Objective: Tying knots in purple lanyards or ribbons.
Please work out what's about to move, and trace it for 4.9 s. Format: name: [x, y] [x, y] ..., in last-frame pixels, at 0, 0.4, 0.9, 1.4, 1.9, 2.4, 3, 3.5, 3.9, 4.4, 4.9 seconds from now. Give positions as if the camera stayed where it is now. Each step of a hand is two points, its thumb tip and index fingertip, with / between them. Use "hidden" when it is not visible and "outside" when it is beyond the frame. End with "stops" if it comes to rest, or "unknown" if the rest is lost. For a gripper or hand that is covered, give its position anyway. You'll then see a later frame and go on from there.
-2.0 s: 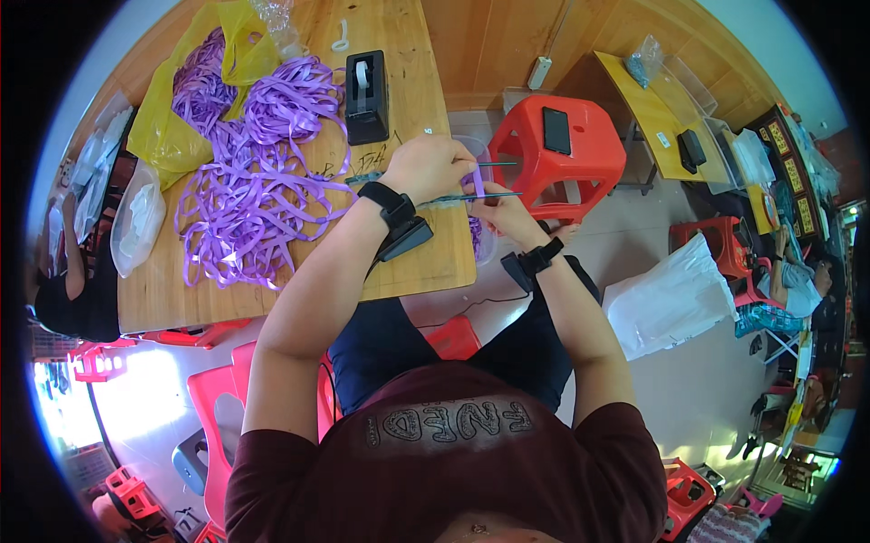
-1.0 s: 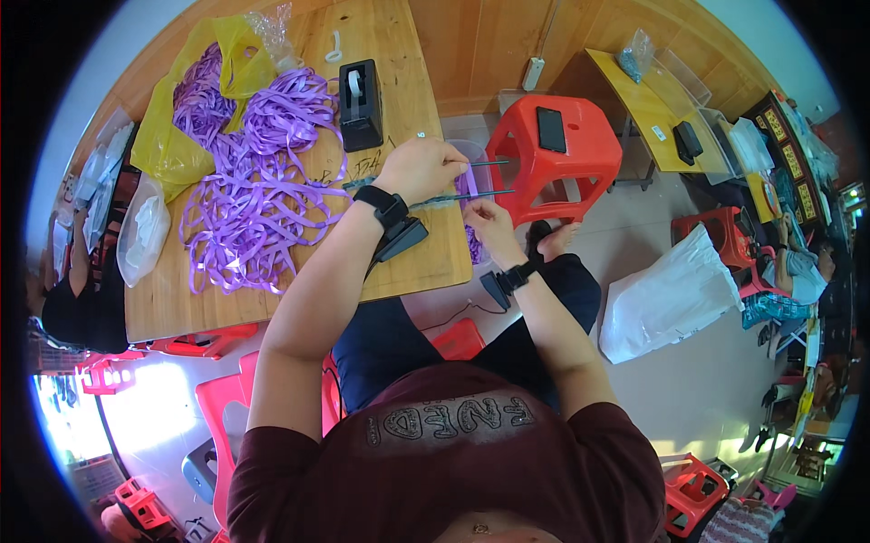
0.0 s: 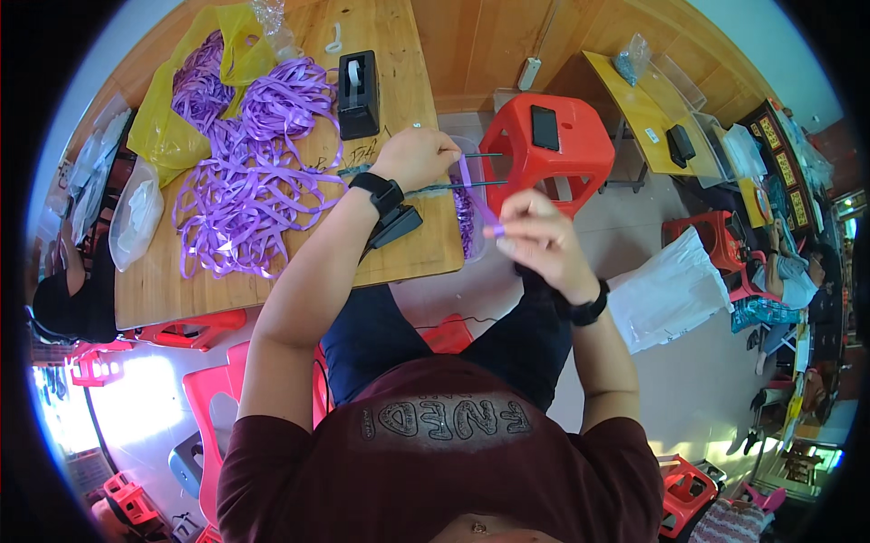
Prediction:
purple ribbon: [472, 194] [468, 158] [467, 166] [469, 173] [466, 172] [467, 167] [475, 177] [471, 173] [468, 171] [471, 176] [471, 184]
piece of clear tape: hidden hidden hidden hidden hidden hidden [362, 91] [368, 129] [446, 143] [468, 166] hidden
left hand: [455, 155]/[454, 154] [433, 117]/[436, 122] [455, 151]/[454, 145] [457, 159]/[458, 158] [456, 165]/[449, 175] [471, 187]/[465, 206] [471, 198]/[473, 214] [481, 194]/[475, 213] [475, 196]/[470, 208] stops
right hand: [500, 250]/[490, 236] [466, 127]/[461, 114] [462, 138]/[457, 131] [468, 184]/[457, 165] [470, 191]/[458, 198] [483, 167]/[471, 176] [360, 88]/[368, 96] [370, 124]/[374, 131] [443, 136]/[453, 144] [475, 169]/[482, 162] [471, 174]/[462, 174]

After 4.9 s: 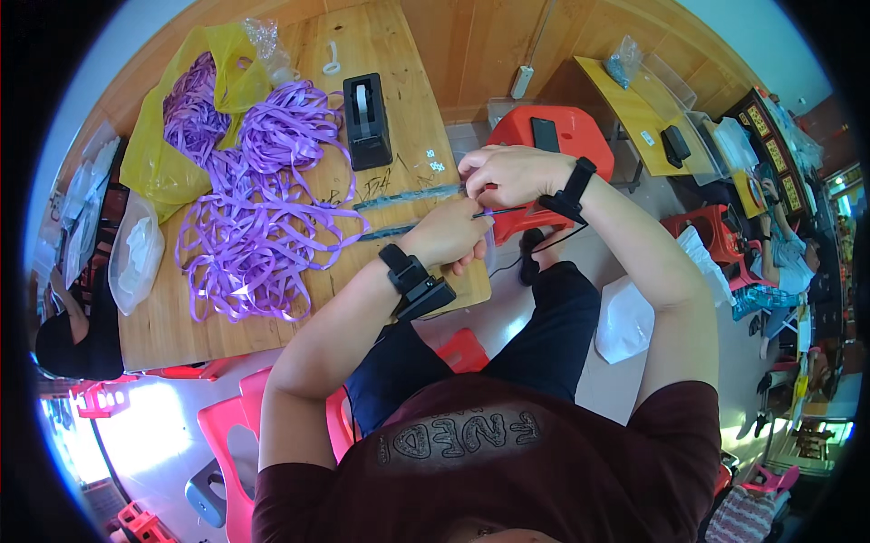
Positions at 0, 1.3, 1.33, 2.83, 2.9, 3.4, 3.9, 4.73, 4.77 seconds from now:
purple ribbon: [487, 210] [478, 200] [478, 200] [482, 200] [480, 199] [532, 195] hidden hidden hidden
left hand: [490, 221]/[483, 236] [482, 224]/[483, 231] [481, 224]/[482, 232] [486, 223]/[481, 233] [485, 223]/[481, 232] [488, 222]/[487, 210] [495, 219]/[498, 207] [359, 180]/[351, 179] [367, 180]/[358, 176]
right hand: [486, 199]/[477, 200] [479, 198]/[465, 202] [482, 196]/[466, 201] [494, 182]/[486, 197] [491, 180]/[482, 195] [527, 177]/[517, 185] [520, 201]/[514, 201] [439, 285]/[443, 282] [440, 286]/[444, 282]

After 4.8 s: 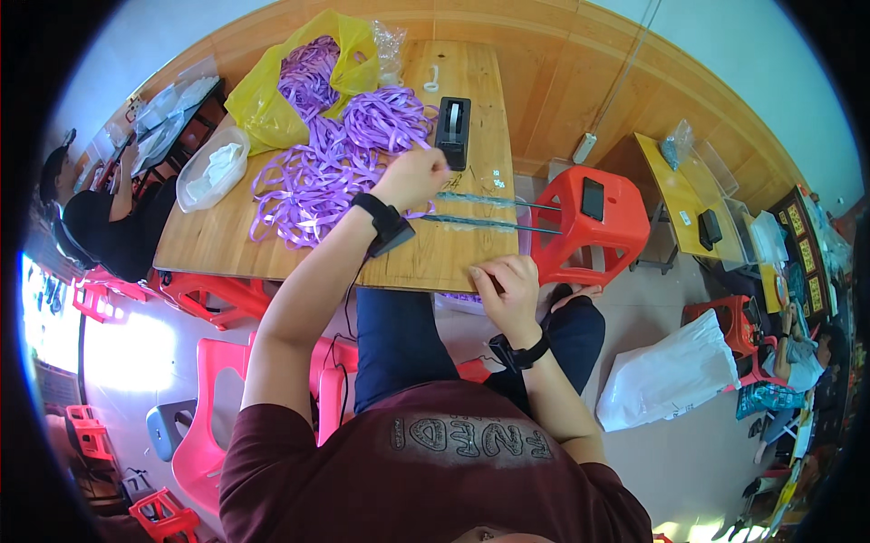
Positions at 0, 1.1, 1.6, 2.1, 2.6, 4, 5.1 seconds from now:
purple ribbon: [424, 147] [573, 266] [544, 213] [528, 230] [520, 273] [518, 288] [518, 281]
left hand: [446, 176]/[439, 172] [557, 322]/[565, 313] [533, 219]/[541, 214] [519, 220]/[531, 208] [527, 223]/[537, 213] [515, 335]/[514, 341] [515, 331]/[505, 334]
right hand: [480, 273]/[484, 270] [597, 231]/[595, 219] [551, 210]/[543, 202] [509, 256]/[504, 258] [501, 331]/[500, 337] [505, 358]/[498, 364] [532, 308]/[526, 302]

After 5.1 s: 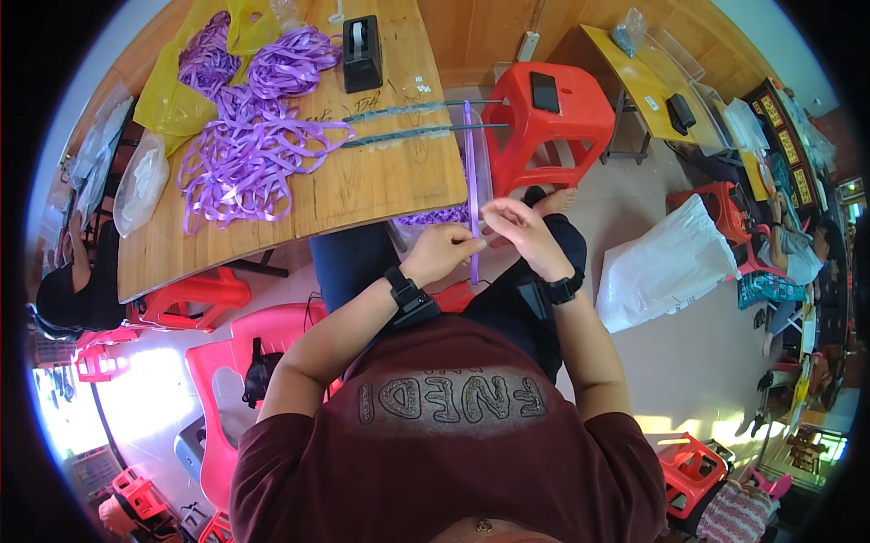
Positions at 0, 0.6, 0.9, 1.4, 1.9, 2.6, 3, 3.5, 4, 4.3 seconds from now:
purple ribbon: [472, 190] [476, 187] [480, 194] [488, 186] [473, 85] [475, 133] [475, 127] [471, 149] stops
left hand: [481, 245]/[472, 251] [488, 246]/[484, 251] [496, 271]/[488, 272] [518, 298]/[516, 294] [430, 29]/[434, 16] [467, 107]/[466, 106] stops
right hand: [492, 216]/[485, 210] [473, 151]/[471, 150] [472, 147]/[468, 145] [502, 214]/[489, 189] [477, 46]/[462, 38] [471, 171]/[475, 181] [456, 157]/[458, 156] [475, 195]/[475, 187] [488, 212]/[481, 201] [482, 211]/[475, 216]

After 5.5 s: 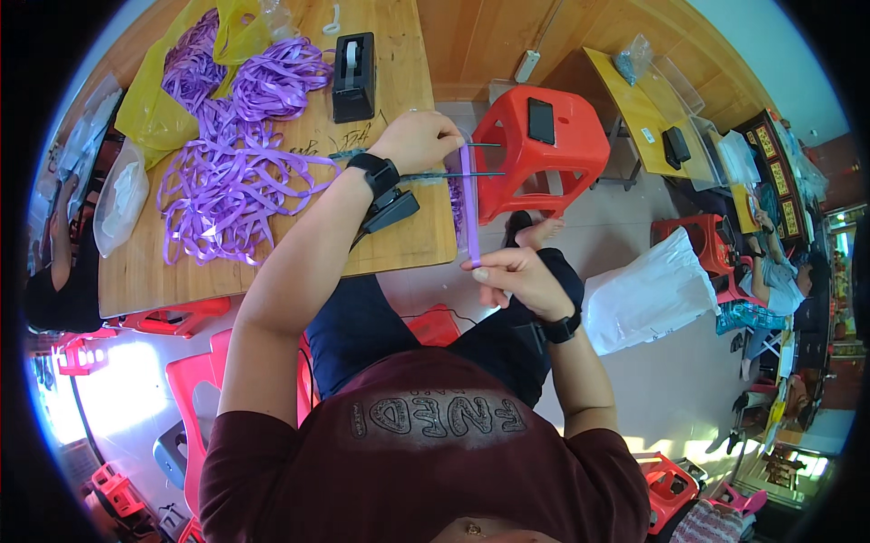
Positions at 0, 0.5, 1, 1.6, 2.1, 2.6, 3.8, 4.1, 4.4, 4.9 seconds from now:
purple ribbon: [469, 201] [470, 140] [466, 157] [469, 161] [466, 160] hidden hidden [469, 161] [470, 165] [470, 170]
piece of clear tape: hidden hidden hidden hidden hidden hidden [378, 120] [456, 141] [467, 151] hidden
left hand: [460, 142]/[451, 141] [447, 116]/[447, 123] [461, 138]/[457, 137] [463, 144]/[459, 143] [463, 156]/[450, 181] [470, 183]/[475, 194] [484, 177]/[478, 206] [476, 187]/[473, 195] [472, 186]/[468, 193] [471, 185]/[463, 197]
right hand: [479, 271]/[465, 269] [470, 115]/[465, 98] [467, 131]/[459, 126] [465, 175]/[452, 181] [465, 184]/[458, 194] [376, 65]/[378, 77] [377, 119]/[387, 125] [459, 138]/[467, 145] [474, 157]/[480, 152] [476, 162]/[469, 159]

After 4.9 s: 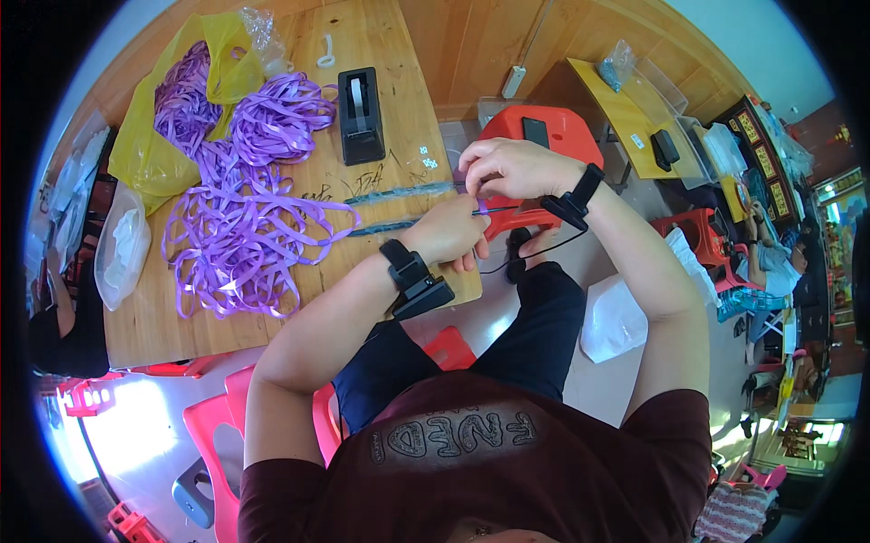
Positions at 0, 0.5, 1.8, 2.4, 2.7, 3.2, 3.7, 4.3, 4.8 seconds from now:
left hand: [485, 220]/[477, 232] [486, 218]/[482, 233] [476, 221]/[480, 227] [475, 217]/[473, 224] [471, 206]/[459, 203] [466, 190]/[457, 202] [462, 190]/[456, 199] [458, 187]/[450, 202] [481, 180]/[471, 194]
right hand: [486, 197]/[479, 194] [496, 175]/[490, 177] [490, 180]/[465, 194] [485, 193]/[481, 203] [482, 205]/[491, 207] [474, 207]/[473, 214] stops

